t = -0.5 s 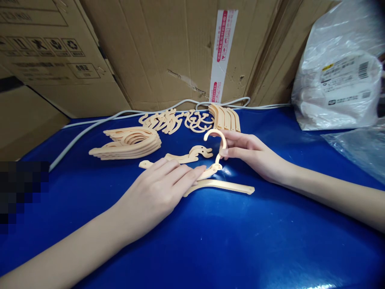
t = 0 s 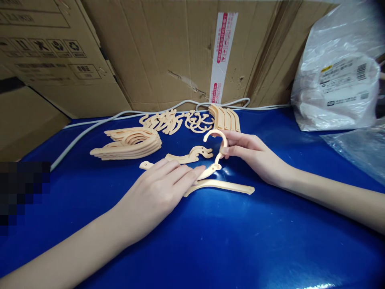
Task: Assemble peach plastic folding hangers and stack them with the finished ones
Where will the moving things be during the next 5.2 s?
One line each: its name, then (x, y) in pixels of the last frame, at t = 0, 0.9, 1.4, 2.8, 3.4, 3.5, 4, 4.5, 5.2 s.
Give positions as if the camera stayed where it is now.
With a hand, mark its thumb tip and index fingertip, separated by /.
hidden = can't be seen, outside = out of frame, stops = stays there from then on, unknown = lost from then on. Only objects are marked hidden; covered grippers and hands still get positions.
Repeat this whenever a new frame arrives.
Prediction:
peach hanger arm with hook: (209, 171) (204, 166) (184, 165) (178, 184) (178, 187) stops
peach curved hanger arm: (218, 185) (218, 185) (209, 184) (206, 177) (207, 177) (207, 176) (205, 178) (204, 180) (205, 182)
left hand: (194, 183)/(204, 172) (189, 178)/(200, 162) (194, 166)/(188, 170) (194, 165)/(199, 164) (197, 170)/(203, 170) (196, 170)/(202, 171) (196, 174)/(201, 173) (194, 177)/(198, 176) (195, 178)/(199, 175)
right hand: (221, 152)/(207, 137) (218, 153)/(210, 136) (210, 188)/(209, 180) (212, 182)/(212, 181) (211, 181)/(207, 175) (211, 181)/(207, 176) (211, 182)/(208, 175) (211, 184)/(204, 176) (213, 187)/(202, 177)

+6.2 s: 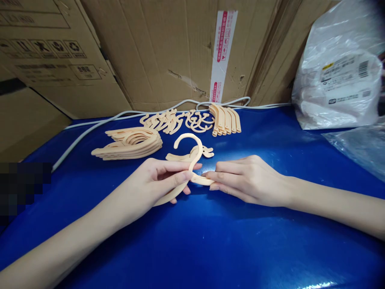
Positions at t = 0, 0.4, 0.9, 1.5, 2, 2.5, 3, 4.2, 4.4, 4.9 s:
peach hanger arm with hook: (182, 187) (183, 186) (197, 169) (201, 174) (195, 173) (196, 181) (207, 188) (214, 181) (214, 180) (218, 173)
peach curved hanger arm: (206, 181) (206, 182) (208, 183) (216, 174) (212, 158) (214, 155) (214, 143) (214, 138) stops
peach hanger end extension: (188, 157) (188, 157) (188, 157) (188, 157) (188, 157) (188, 157) (188, 157) (188, 157) (188, 157) (196, 152)
left hand: (197, 175)/(201, 179) (197, 176)/(202, 185) (194, 180)/(197, 184) (196, 189)/(198, 181) (195, 185)/(189, 187) (201, 193)/(195, 190) (198, 197)/(205, 189) (190, 183)/(203, 176) (191, 180)/(198, 178) (199, 188)/(199, 156)
right hand: (214, 188)/(205, 179) (214, 187)/(203, 179) (213, 188)/(204, 182) (208, 184)/(215, 170) (218, 179)/(212, 175) (219, 177)/(203, 171) (215, 167)/(218, 168) (223, 159)/(217, 162) (223, 157)/(215, 159) (226, 149)/(217, 151)

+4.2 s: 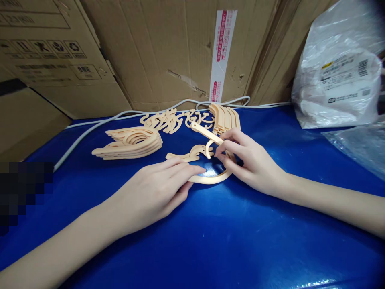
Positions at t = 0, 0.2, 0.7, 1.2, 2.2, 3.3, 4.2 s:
peach hanger arm with hook: (214, 180) (213, 178) (218, 172) (220, 168) (215, 173) (210, 171) (209, 174)
peach curved hanger arm: (214, 137) (213, 138) (212, 137) (216, 147) (208, 148) (225, 142) (224, 139)
peach hanger end extension: (189, 157) (189, 157) (196, 151) (177, 165) (178, 165) (179, 173) (184, 175)
peach hanger end extension: (201, 148) (201, 148) (201, 148) (187, 160) (186, 160) (179, 160) (179, 160)
left hand: (190, 181)/(203, 175) (191, 179)/(198, 177) (199, 186)/(198, 155) (182, 168)/(178, 161) (178, 166)/(175, 163) (186, 174)/(188, 169) (186, 178)/(189, 179)
right hand: (223, 158)/(217, 161) (223, 156)/(215, 158) (226, 148)/(217, 150) (228, 149)/(217, 149) (210, 179)/(207, 168) (213, 176)/(211, 171) (214, 176)/(203, 169)

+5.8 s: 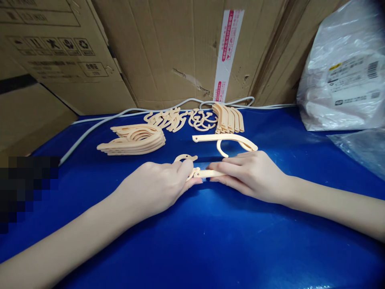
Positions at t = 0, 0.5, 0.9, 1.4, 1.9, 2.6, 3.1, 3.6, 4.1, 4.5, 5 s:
peach curved hanger arm: (226, 137) (225, 142) (223, 145) stops
peach hanger end extension: (191, 174) (192, 176) (193, 178) (193, 180) (193, 180) (185, 183) stops
left hand: (203, 181)/(186, 170) (202, 181)/(181, 178) (199, 179)/(180, 180) (198, 180)/(182, 179) (199, 183)/(181, 180) (192, 180)/(177, 187) (192, 181)/(174, 192) (192, 179)/(177, 189) (193, 189)/(178, 193) (193, 183)/(177, 192) (192, 179)/(178, 189)
right hand: (214, 178)/(209, 172) (213, 180)/(211, 176) (215, 182)/(210, 181) (215, 183)/(211, 183) (215, 184)/(209, 182) (213, 183)/(204, 177) (213, 184)/(206, 178) (214, 181)/(207, 176) (214, 182)/(206, 175) stops

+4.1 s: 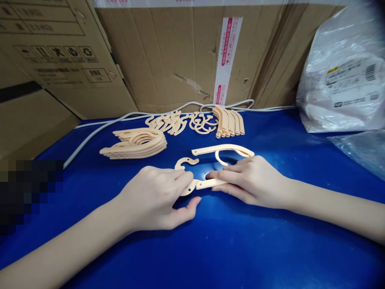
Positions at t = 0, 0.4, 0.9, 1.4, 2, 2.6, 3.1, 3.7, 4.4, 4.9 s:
peach hanger arm with hook: (214, 182) (213, 180) (212, 179) (211, 181) (212, 180) (221, 166) (223, 176) (220, 176) (214, 180) (215, 180)
peach curved hanger arm: (224, 147) (224, 146) (223, 146) (222, 147) (223, 147) (216, 136) (214, 145) (214, 142) (222, 132) (221, 132)
peach hanger end extension: (188, 189) (187, 188) (186, 188) (186, 190) (185, 189) (177, 176) (185, 188) (186, 175) (192, 180) (194, 180)
left hand: (195, 194)/(181, 198) (195, 187)/(179, 197) (194, 184)/(180, 193) (195, 186)/(178, 196) (193, 186)/(178, 196) (185, 173)/(168, 187) (189, 191)/(179, 194) (182, 170)/(192, 167) (184, 170)/(196, 164) (198, 184)/(198, 172)
right hand: (216, 186)/(208, 179) (215, 185)/(207, 178) (214, 184)/(207, 177) (215, 185)/(206, 178) (215, 186)/(207, 176) (235, 145)/(230, 151) (225, 150)/(222, 154) (225, 150)/(219, 150) (225, 148)/(224, 150) (224, 150)/(223, 150)

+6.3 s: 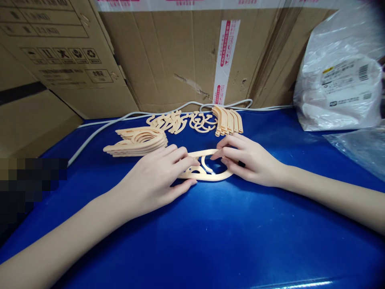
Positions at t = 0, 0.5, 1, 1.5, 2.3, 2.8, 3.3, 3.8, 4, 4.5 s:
peach hanger arm with hook: (215, 177) (215, 178) (217, 190) (217, 194) (191, 205) (186, 166) (186, 162) (184, 160) (186, 163) (194, 145)
peach curved hanger arm: (205, 153) (206, 155) (209, 165) (211, 168) (213, 188) (194, 184) (191, 176) (192, 183) (194, 181) (202, 172)
peach hanger end extension: (194, 169) (195, 170) (204, 187) (207, 189) (193, 166) (196, 162) (197, 159) (192, 154) hidden hidden
peach hanger end extension: (194, 158) (194, 158) (194, 158) (182, 157) (235, 130) (237, 144) (232, 165) (233, 152) (227, 154) (224, 155)
left hand: (193, 177)/(198, 167) (193, 177)/(199, 169) (196, 196)/(204, 190) (194, 203)/(206, 196) (197, 177)/(186, 170) (184, 168)/(184, 166) (185, 159)/(186, 161) (184, 156)/(183, 159) (202, 183)/(197, 173) (202, 176)/(195, 181)
right hand: (224, 160)/(213, 162) (223, 161)/(213, 163) (219, 169)/(209, 166) (193, 158)/(193, 156) (250, 114)/(245, 118) (237, 149)/(222, 147) (224, 165)/(216, 162) (227, 163)/(228, 155) (226, 159)/(222, 155) (226, 161)/(215, 155)

